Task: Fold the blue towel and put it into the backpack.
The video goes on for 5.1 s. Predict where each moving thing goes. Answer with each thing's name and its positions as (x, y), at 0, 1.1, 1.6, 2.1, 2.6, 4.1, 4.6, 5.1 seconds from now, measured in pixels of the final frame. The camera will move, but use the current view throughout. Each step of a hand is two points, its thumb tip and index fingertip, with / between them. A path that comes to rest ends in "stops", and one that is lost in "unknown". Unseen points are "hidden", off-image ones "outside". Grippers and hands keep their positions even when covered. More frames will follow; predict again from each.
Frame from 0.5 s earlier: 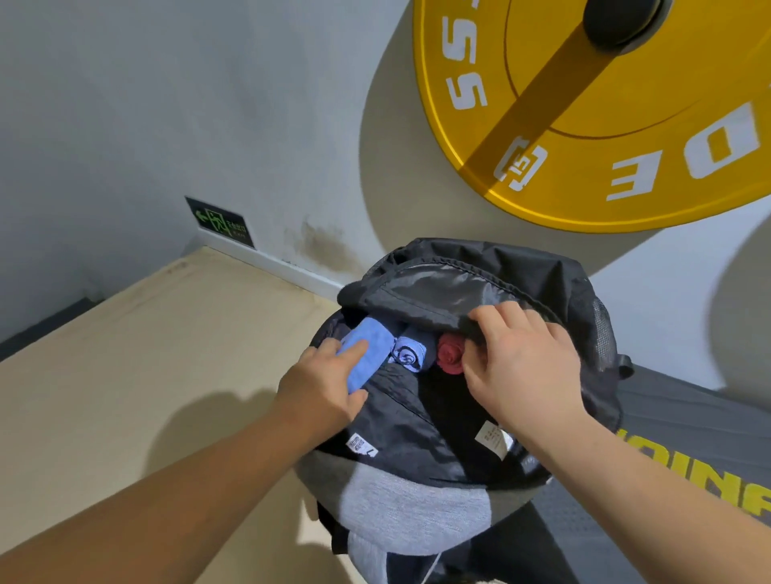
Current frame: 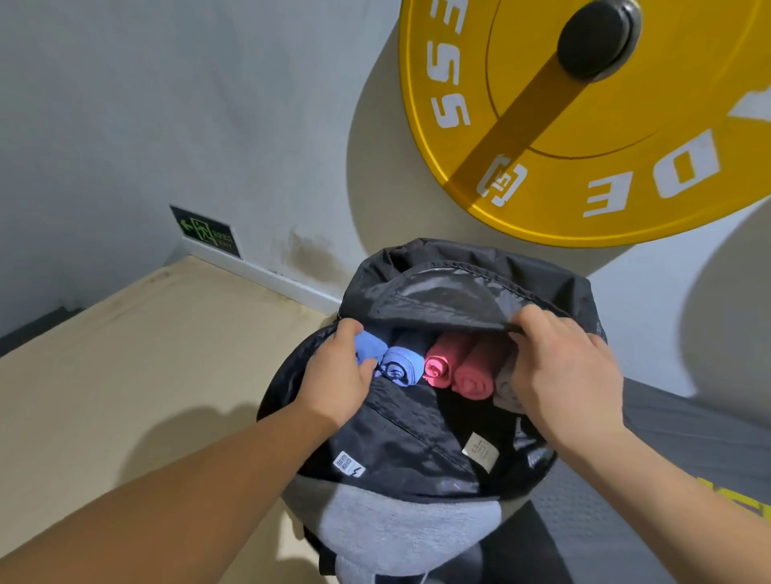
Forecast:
gray and black backpack: (431, 403) (442, 413) (432, 424) (437, 415) (442, 430) (427, 430) (434, 442) (435, 456)
left hand: (369, 358)/(360, 334) (383, 367)/(395, 364) (269, 325)/(276, 324) (298, 448)/(317, 429) (279, 400)/(294, 396) (304, 546)/(297, 562) outside outside/(333, 578)
right hand: (525, 339)/(522, 341) (537, 385)/(560, 345) (423, 456)/(425, 449) (411, 453)/(461, 488) (372, 496)/(375, 427) (325, 452)/(323, 435) outside/(351, 530) outside

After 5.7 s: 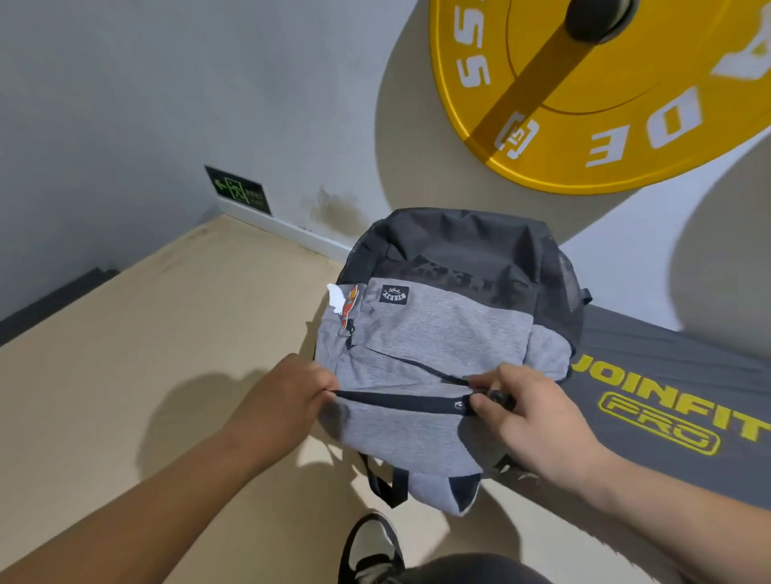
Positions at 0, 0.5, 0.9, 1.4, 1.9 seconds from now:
left hand: (326, 391)/(327, 403) (461, 428)/(442, 437) (452, 423)/(426, 437) (459, 423)/(443, 422) (430, 403)/(423, 396)
right hand: (472, 400)/(488, 408) (508, 409)/(525, 414) (597, 361)/(626, 376) (596, 344)/(606, 365) (503, 393)/(497, 352)

